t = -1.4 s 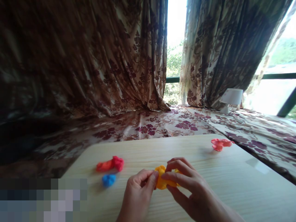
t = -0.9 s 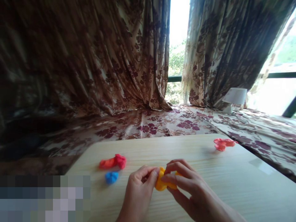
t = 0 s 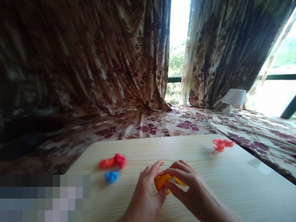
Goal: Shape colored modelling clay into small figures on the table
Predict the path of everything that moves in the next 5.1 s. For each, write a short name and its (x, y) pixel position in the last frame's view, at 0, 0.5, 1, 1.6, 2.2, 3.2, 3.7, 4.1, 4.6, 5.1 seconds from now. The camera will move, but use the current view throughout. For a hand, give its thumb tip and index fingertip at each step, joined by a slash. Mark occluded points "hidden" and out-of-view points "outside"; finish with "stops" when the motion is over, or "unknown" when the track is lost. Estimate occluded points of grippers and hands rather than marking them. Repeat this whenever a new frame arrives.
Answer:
small yellow clay piece: (162, 182) (172, 191) (172, 193) (171, 189) (169, 198) (175, 197) (164, 180) (160, 182) (158, 181) (163, 178)
left hand: (164, 186)/(164, 161) (178, 190)/(183, 177) (177, 184)/(182, 179) (175, 185)/(180, 181) (169, 188)/(181, 189) (174, 186)/(179, 175) (167, 175)/(165, 168) (157, 179)/(157, 176) (158, 183)/(161, 177) (162, 179)/(167, 170)
right hand: (167, 181)/(160, 179) (171, 175)/(166, 177) (178, 168)/(173, 181) (172, 174)/(172, 177) (178, 171)/(169, 184) (174, 179)/(171, 181) (183, 125)/(187, 111) (183, 151)/(179, 146) (184, 153)/(179, 151) (175, 165)/(172, 172)

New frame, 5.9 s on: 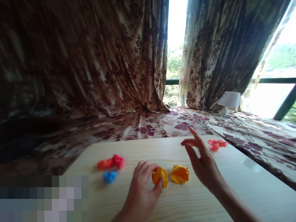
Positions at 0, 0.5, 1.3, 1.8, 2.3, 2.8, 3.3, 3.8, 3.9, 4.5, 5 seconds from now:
small yellow clay piece: (160, 177) (160, 180) (156, 181) (156, 183) (154, 190) stops
large cupped yellow clay piece: (179, 175) (179, 175) (179, 175) (179, 175) (171, 166) (146, 163) (156, 172) (155, 175) (156, 175) (157, 182) (153, 176)
left hand: (159, 179)/(161, 172) (165, 184)/(169, 175) (158, 184)/(159, 168) (154, 181)/(161, 177) (158, 175)/(154, 161) (146, 162)/(147, 156) (156, 172)/(150, 154) (153, 169)/(155, 163) (154, 170)/(157, 164) (153, 171)/(158, 167) (156, 175)/(154, 160)
right hand: (186, 148)/(187, 132) (166, 173)/(160, 176) (175, 163)/(169, 165) (177, 168)/(174, 154) (176, 162)/(169, 157) (166, 172)/(164, 156) (164, 171)/(156, 171) (164, 169)/(160, 170) (164, 169)/(160, 171) (162, 170)/(157, 170) (163, 175)/(153, 171)

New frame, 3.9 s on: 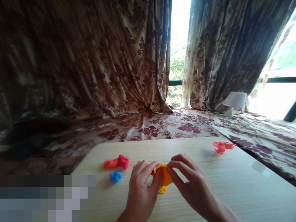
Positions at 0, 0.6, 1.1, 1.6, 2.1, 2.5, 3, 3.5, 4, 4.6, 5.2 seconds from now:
large cupped yellow clay piece: (162, 175) (164, 182) (160, 176) (158, 177) (159, 173) (160, 170) (165, 166) (160, 173) (160, 180) (162, 182) (162, 179)
left hand: (160, 170)/(162, 165) (159, 171)/(164, 168) (162, 175)/(159, 160) (158, 174)/(161, 166) (160, 174)/(160, 162) (152, 171)/(155, 156) (154, 176)/(151, 148) (147, 170)/(153, 165) (149, 170)/(155, 166) (160, 176)/(162, 168) (160, 174)/(160, 168)
right hand: (170, 169)/(166, 171) (168, 170)/(163, 170) (169, 175)/(160, 171) (168, 177)/(162, 177) (170, 172)/(161, 171) (166, 175)/(164, 160) (165, 165)/(163, 155) (165, 172)/(160, 163) (166, 181)/(159, 172) (176, 179)/(171, 180) (169, 181)/(167, 180)

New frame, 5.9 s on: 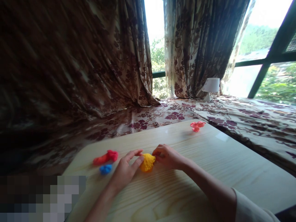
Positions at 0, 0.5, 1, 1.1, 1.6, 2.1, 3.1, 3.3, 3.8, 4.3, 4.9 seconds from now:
large cupped yellow clay piece: (148, 162) (146, 163) (144, 150) (145, 150) (144, 151) (145, 153) stops
left hand: (142, 157)/(143, 151) (138, 153)/(141, 152) (130, 149)/(132, 148) (132, 147)/(133, 147) (142, 141)/(143, 144) (141, 145)/(143, 149) (140, 146)/(142, 147) (140, 146)/(141, 147) (141, 145)/(142, 147) (140, 148)/(140, 148) (142, 145)/(143, 143)
right hand: (156, 158)/(152, 157) (150, 169)/(146, 159) (150, 155)/(144, 146) (153, 148)/(149, 143) (144, 142)/(144, 142) (146, 143)/(143, 147) (144, 143)/(142, 147) (146, 140)/(144, 144) (148, 148)/(146, 152) (149, 143)/(147, 145) (149, 148)/(145, 145)

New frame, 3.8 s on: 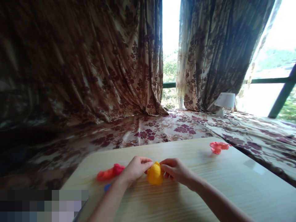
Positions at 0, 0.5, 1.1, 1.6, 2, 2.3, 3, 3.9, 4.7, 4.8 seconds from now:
left hand: (155, 164)/(155, 165) (153, 167)/(153, 167) (158, 165)/(156, 161) (158, 168)/(159, 167) (157, 168)/(156, 168) (156, 168)/(155, 167) (155, 170)/(153, 171) (152, 165)/(151, 166) (153, 168)/(154, 168) (153, 168)/(154, 168)
right hand: (162, 168)/(159, 173) (164, 162)/(160, 164) (163, 168)/(158, 163) (164, 165)/(160, 168) (166, 163)/(160, 163) (164, 169)/(159, 172) (163, 166)/(163, 176) (161, 168)/(160, 174) (162, 164)/(160, 174) (161, 166)/(159, 172)

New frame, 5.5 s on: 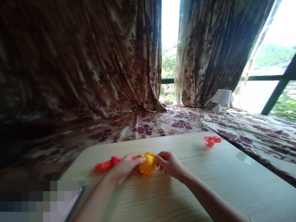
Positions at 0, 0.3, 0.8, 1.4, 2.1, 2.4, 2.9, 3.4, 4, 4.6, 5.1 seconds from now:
large cupped yellow clay piece: (148, 165) (148, 164) (148, 165) (148, 167) (149, 167) (148, 167) (147, 168) (147, 165) (152, 158) (158, 158) (166, 146)
left hand: (148, 159)/(149, 160) (148, 161)/(147, 161) (146, 154)/(147, 158) (149, 158)/(149, 159) (151, 159)/(150, 162) (152, 157)/(149, 159) (145, 150)/(149, 156) (140, 147)/(145, 156) (154, 161)/(154, 158) (158, 162)/(158, 160) (155, 171)/(155, 168)
right hand: (157, 156)/(157, 166) (158, 155)/(158, 162) (156, 159)/(155, 166) (157, 156)/(156, 168) (155, 159)/(154, 166) (155, 161)/(153, 155) (150, 166)/(145, 159) (150, 162)/(148, 154) (153, 154)/(153, 150) (158, 154)/(157, 148) (170, 141)/(165, 140)

